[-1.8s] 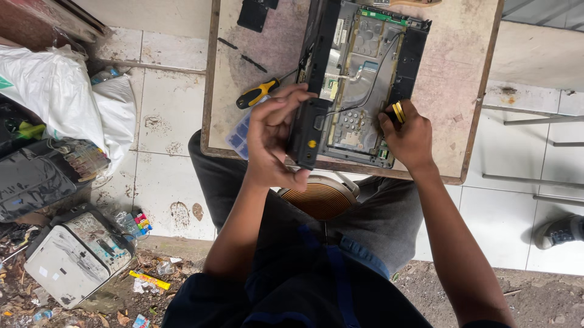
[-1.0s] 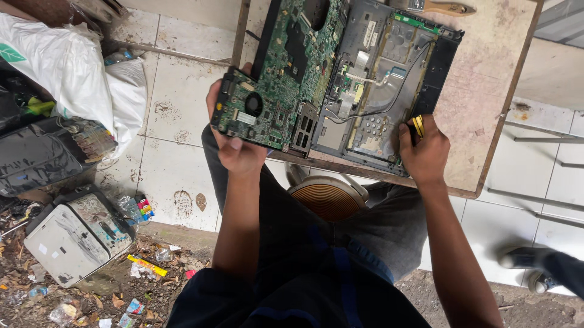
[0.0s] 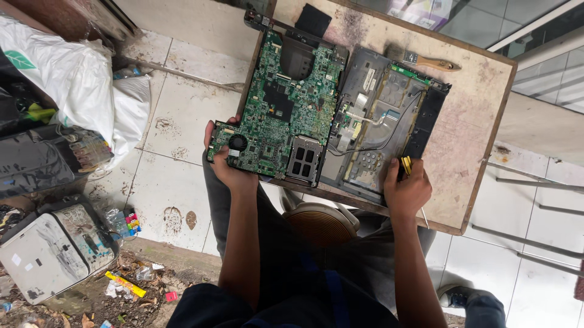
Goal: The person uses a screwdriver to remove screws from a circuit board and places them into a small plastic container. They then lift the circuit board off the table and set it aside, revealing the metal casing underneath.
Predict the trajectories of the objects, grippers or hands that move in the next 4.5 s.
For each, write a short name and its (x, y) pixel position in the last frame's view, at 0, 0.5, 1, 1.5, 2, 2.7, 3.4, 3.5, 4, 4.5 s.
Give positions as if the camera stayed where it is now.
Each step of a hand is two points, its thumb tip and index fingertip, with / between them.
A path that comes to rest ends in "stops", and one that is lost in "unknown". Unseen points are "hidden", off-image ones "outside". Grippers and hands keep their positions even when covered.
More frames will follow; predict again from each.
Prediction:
green laptop circuit board in black base: (290, 104) (289, 105) (291, 107) (293, 107) (292, 106) (294, 119) (304, 109) (302, 117) (350, 146) (339, 143)
gray laptop casing with metal plate and cables: (383, 126) (383, 126) (383, 126) (383, 126) (383, 126) (388, 130) (415, 133) (442, 130) (490, 85) (468, 85)
long screwdriver with yellow and black striped handle: (406, 166) (412, 162) (413, 165) (411, 164) (412, 162) (439, 144) (468, 154) (494, 164) (498, 150) (475, 144)
left hand: (228, 147)/(209, 120) (222, 142)/(210, 117) (217, 133)/(211, 112) (220, 134)/(213, 112) (228, 139)/(214, 116) (258, 127)/(253, 107) (289, 136)/(280, 107) (292, 150)/(281, 126) (341, 190)/(330, 175) (333, 183)/(325, 169)
right hand: (395, 161)/(406, 167) (391, 159)/(414, 170) (392, 160)/(413, 169) (392, 161)/(412, 171) (392, 158)/(410, 169) (422, 137)/(423, 150) (436, 144)/(443, 150) (464, 147)/(467, 154) (502, 114)/(489, 122) (458, 117)/(454, 133)

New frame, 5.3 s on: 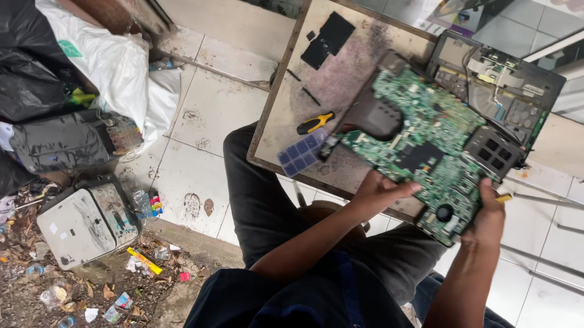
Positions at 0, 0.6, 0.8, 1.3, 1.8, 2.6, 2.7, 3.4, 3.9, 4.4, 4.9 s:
green laptop circuit board in black base: (427, 139) (445, 158) (406, 164) (387, 158) (377, 163) stops
long screwdriver with yellow and black striped handle: (503, 199) (510, 224) (479, 208) (461, 181) (440, 187) (533, 116) (492, 97) (435, 111) (433, 112) (449, 118) (477, 147)
translucent blue compartment screw box: (304, 153) (318, 132) (319, 117) (310, 97) (312, 96) (308, 97) stops
short screwdriver with orange-yellow and black grip: (321, 121) (329, 105) (330, 88) (326, 70) (329, 68) (323, 69) stops
left hand: (417, 190)/(384, 202) (335, 142)/(338, 110) (333, 124)/(336, 93) (328, 106)/(331, 75) (334, 103)/(334, 76) (407, 139)/(420, 121) (398, 128)/(411, 118) (397, 129)/(403, 136) (398, 128)/(402, 135) (399, 125)/(410, 124) (410, 141)/(426, 139)
right hand: (485, 179)/(475, 178) (495, 206)/(487, 198) (461, 194)/(460, 189) (440, 170)/(460, 197) (425, 179)/(441, 201) outside/(511, 123) (527, 91)/(475, 100) (447, 98)/(431, 108) (448, 97)/(428, 109) (466, 100)/(441, 113) (472, 120)/(453, 148)

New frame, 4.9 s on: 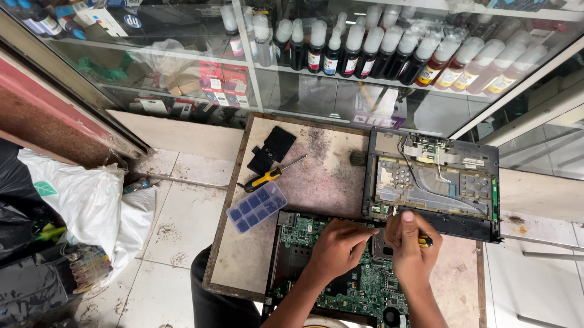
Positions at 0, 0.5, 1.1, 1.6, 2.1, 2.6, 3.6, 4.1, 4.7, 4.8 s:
long screwdriver with yellow and black striped handle: (421, 241) (396, 200) (386, 217) (373, 226) (388, 259) (376, 283) (392, 216) (457, 265) (462, 301) (467, 305)
left hand: (365, 235)/(379, 230) (363, 223)/(370, 221) (343, 241)/(352, 242) (339, 253)/(348, 252) (335, 247)/(346, 248) (334, 249)/(345, 250) (349, 225)/(348, 222) (345, 284)/(359, 229) (322, 269)/(327, 222) (325, 269)/(319, 231)
right hand: (405, 214)/(400, 244) (371, 202)/(385, 219) (363, 217)/(377, 219) (354, 225)/(369, 227) (368, 256)/(376, 259) (361, 284)/(366, 278) (398, 206)/(386, 214) (465, 258)/(459, 260) (475, 291)/(460, 297) (483, 296)/(464, 303)

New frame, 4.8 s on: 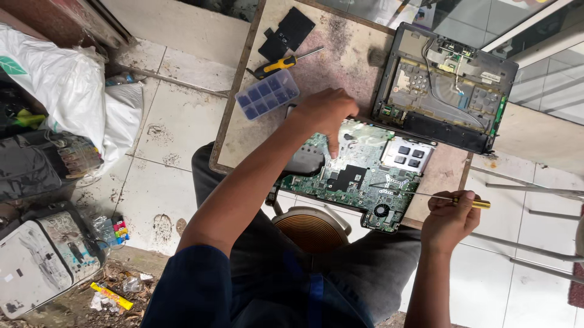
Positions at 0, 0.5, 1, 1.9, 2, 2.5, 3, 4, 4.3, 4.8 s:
green laptop circuit board in black base: (352, 165) (360, 143) (359, 135) (362, 140) stops
long screwdriver with yellow and black striped handle: (455, 200) (456, 224) (443, 209) (414, 170) (417, 170) (416, 172) (406, 173) hidden hidden hidden
left hand: (334, 161)/(334, 125) (358, 120)/(364, 91) (353, 114)/(358, 86) (333, 172)/(358, 143) (337, 177)/(359, 144) (335, 175)/(352, 146) (339, 179)/(353, 149) (363, 176)/(361, 177) (366, 174)/(365, 170) (364, 172)/(366, 173)
right hand: (472, 193)/(453, 199) (470, 218)/(449, 221) (448, 205)/(442, 204) (400, 164)/(401, 166) (404, 164)/(403, 166) (400, 165)/(400, 166) (389, 161)/(391, 165) (383, 194)/(360, 170) (380, 179)/(372, 159) (385, 169)/(367, 161)

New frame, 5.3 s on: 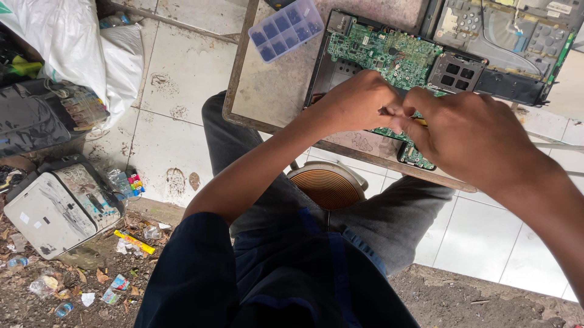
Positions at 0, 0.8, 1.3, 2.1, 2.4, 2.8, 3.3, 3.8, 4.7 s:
long screwdriver with yellow and black striped handle: (419, 121) (431, 114) (438, 109) (510, 104) (498, 89) (487, 77) (467, 68) (472, 70) (473, 71)
left hand: (408, 129)/(391, 123) (381, 117)/(396, 109) (368, 110)/(387, 101) (364, 96)/(418, 95) (374, 102)/(440, 107) (369, 99)/(428, 101) (368, 120)/(380, 75) (369, 111)/(363, 69) (364, 111)/(366, 77)
right hand: (400, 124)/(412, 111) (430, 119)/(415, 111) (447, 114)/(430, 103) (499, 108)/(494, 93) unknown

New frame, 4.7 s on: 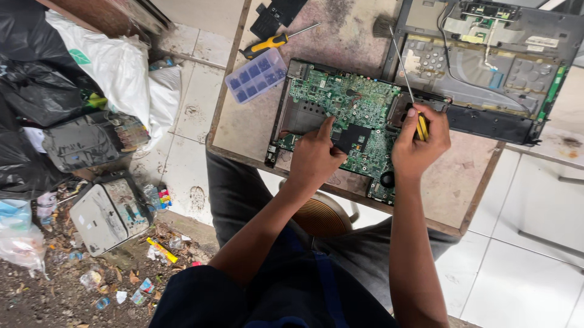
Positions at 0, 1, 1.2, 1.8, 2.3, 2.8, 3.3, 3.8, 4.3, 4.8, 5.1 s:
long screwdriver with yellow and black striped handle: (418, 117) (400, 114) (402, 115) (403, 118) (403, 116) (398, 116) (393, 113) (396, 115) (387, 113) (385, 117) (384, 117)
translucent blue compartment screw box: (256, 76) (256, 76) (256, 76) (261, 79) (274, 76) (345, 90) (343, 90) (340, 92) (339, 93) (340, 89) (343, 88)
left hand: (331, 150)/(331, 118) (333, 149)/(333, 120) (328, 149)/(329, 121) (267, 99)/(261, 69) (280, 99)/(272, 67) (342, 107)/(350, 77) (341, 104)/(351, 82) (341, 96)/(348, 81) (339, 99)/(348, 84) (341, 95)/(348, 80) (348, 95)/(357, 76)
right hand: (417, 111)/(415, 107) (399, 114)/(398, 107) (401, 116)/(400, 108) (403, 116)/(402, 108) (403, 114)/(401, 107) (398, 112)/(396, 104) (394, 110)/(390, 101) (395, 111)/(391, 103) (388, 112)/(385, 104) (384, 113)/(379, 108) (385, 113)/(379, 107)

